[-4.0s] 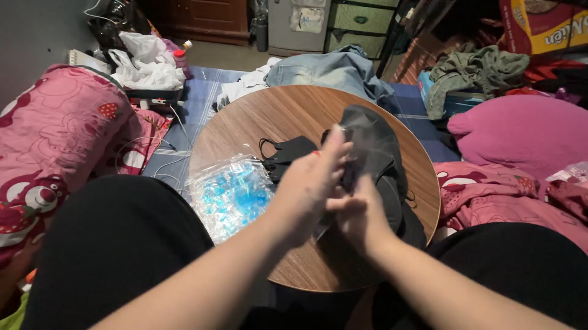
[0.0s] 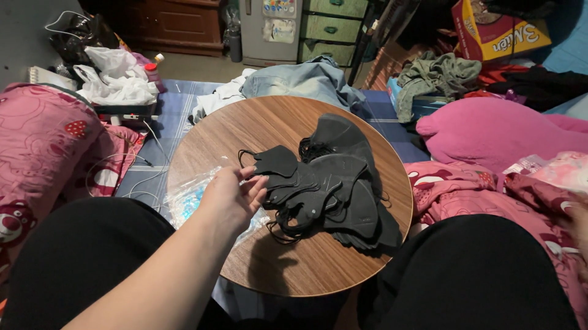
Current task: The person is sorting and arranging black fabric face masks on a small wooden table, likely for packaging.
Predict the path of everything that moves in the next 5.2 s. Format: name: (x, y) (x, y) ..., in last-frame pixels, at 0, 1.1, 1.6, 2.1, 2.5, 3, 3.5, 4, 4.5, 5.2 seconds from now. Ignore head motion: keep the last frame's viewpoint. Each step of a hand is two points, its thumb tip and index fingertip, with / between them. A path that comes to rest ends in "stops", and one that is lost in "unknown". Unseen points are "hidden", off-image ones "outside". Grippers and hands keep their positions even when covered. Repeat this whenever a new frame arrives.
black fabric face mask: (338, 176) (338, 176) (338, 176) (338, 176) (338, 174) (338, 172) (358, 154) (331, 158) (301, 192) (265, 164)
left hand: (234, 175)/(251, 171) (244, 175)/(260, 174) (246, 177)/(263, 176) (247, 180)/(264, 180) (250, 181)/(265, 183) (254, 181)/(268, 184) (258, 183)/(271, 186) (268, 168)/(287, 182) (298, 167)/(301, 175) (258, 145)/(265, 159)

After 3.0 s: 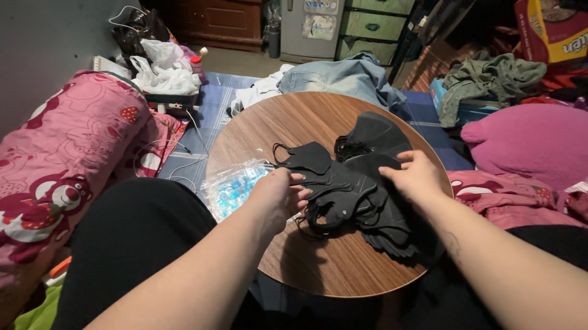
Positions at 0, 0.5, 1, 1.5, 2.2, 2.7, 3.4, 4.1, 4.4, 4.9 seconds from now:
black fabric face mask: (375, 173) (397, 157) (369, 158) (335, 190) (302, 159) stops
left hand: (287, 175)/(301, 179) (291, 177)/(304, 182) (304, 164)/(321, 179) (336, 164)/(337, 173) (297, 139)/(301, 153) stops
right hand: (386, 170)/(402, 159) (416, 140)/(427, 142) (381, 137)/(384, 133) (330, 169)/(334, 158) (367, 191)/(378, 186) (367, 191)/(380, 185) (366, 190)/(378, 186) (365, 191)/(378, 185) (366, 192)/(378, 186) (360, 185)/(373, 183)

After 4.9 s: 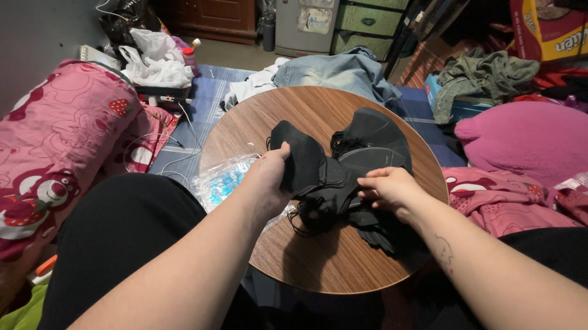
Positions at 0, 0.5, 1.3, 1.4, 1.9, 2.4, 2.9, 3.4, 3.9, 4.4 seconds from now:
black fabric face mask: (300, 157) (299, 157) (319, 170) (316, 179) hidden hidden hidden hidden hidden hidden
black fabric face mask: (370, 167) (370, 181) (351, 179) (345, 182) (340, 193) (339, 193) (331, 191) (331, 191) (331, 193) (321, 183)
left hand: (295, 137)/(295, 150) (293, 138)/(292, 152) (343, 171)/(341, 164) (330, 163)/(343, 164) (351, 168)/(345, 170) (342, 175)/(337, 171) (334, 169)/(323, 167) (338, 170)/(323, 167) (335, 173)/(324, 171) (321, 165)/(311, 166)
right hand: (356, 181)/(368, 179) (375, 165)/(392, 158) (346, 155)/(350, 141) (343, 159)/(350, 146) (332, 171)/(340, 159) (345, 157)/(360, 152) (385, 166)/(410, 159) (385, 165)/(404, 153) (377, 166)/(393, 149) (370, 166)/(374, 153)

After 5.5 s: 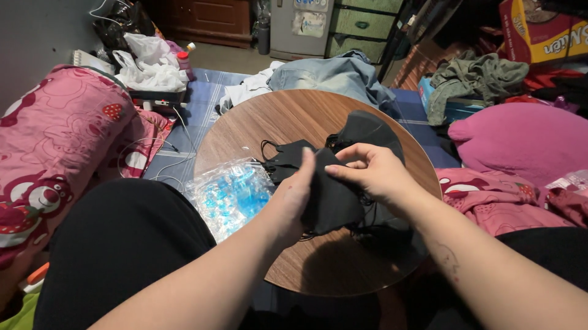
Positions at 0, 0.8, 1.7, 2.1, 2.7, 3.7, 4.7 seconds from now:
black fabric face mask: hidden (367, 172) (362, 167) (365, 156) (329, 189) (329, 194) (327, 195)
left hand: (311, 148)/(333, 173) (310, 168)/(307, 177) (310, 171)/(304, 181) (313, 169)/(308, 179) (316, 152)/(326, 170) (327, 166)/(324, 175) (322, 175)/(314, 182)
right hand: (328, 173)/(334, 159) (380, 163)/(404, 155) (376, 170)/(388, 166) (375, 153)/(384, 160) (330, 172)/(332, 161) (342, 162)/(348, 161) (366, 175)/(377, 169)

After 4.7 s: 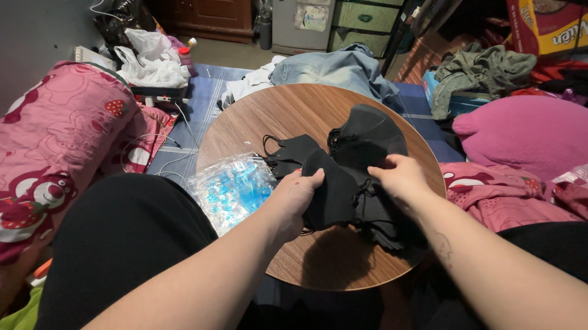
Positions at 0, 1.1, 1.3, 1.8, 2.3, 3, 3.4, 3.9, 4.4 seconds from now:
black fabric face mask: (362, 159) (332, 185) (331, 187) (328, 190) (315, 168) (307, 172) (308, 171) (311, 178) (333, 225)
left hand: (324, 169)/(316, 176) (319, 147)/(331, 166) (302, 136)/(336, 167) (329, 157)/(325, 170) (299, 144)/(291, 153) (296, 150)/(290, 161) (297, 151)/(291, 162) (305, 156)/(295, 166) (335, 211)/(328, 214)
right hand: (369, 169)/(380, 163) (331, 167)/(334, 154) (332, 168)/(335, 156) (330, 169)/(335, 157) (350, 165)/(355, 156) (364, 185)/(365, 177) (367, 186)/(368, 177) (366, 184)/(366, 177) (364, 177)/(365, 172)

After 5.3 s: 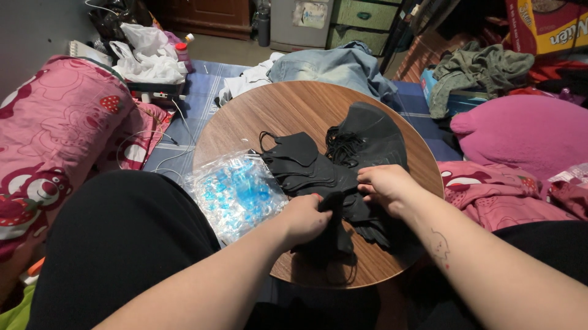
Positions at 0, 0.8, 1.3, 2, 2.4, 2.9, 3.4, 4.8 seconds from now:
black fabric face mask: (332, 225) (331, 222) (306, 209) hidden hidden hidden hidden hidden
black fabric face mask: (347, 184) (351, 179) (338, 182) (331, 191) (331, 191) (320, 180) (323, 229) (323, 237)
left hand: (335, 212)/(327, 214) (343, 209)/(335, 209) (340, 172)/(330, 172) (347, 158)/(336, 172) (340, 165)/(332, 174) (313, 156)/(307, 159) (312, 221)/(320, 208) (313, 225)/(314, 218)
right hand: (356, 177)/(360, 173) (359, 162)/(365, 158) (334, 163)/(338, 146) (330, 171)/(334, 154) (329, 172)/(333, 157) (344, 165)/(349, 163) (369, 181)/(368, 175) (349, 177)/(354, 172)

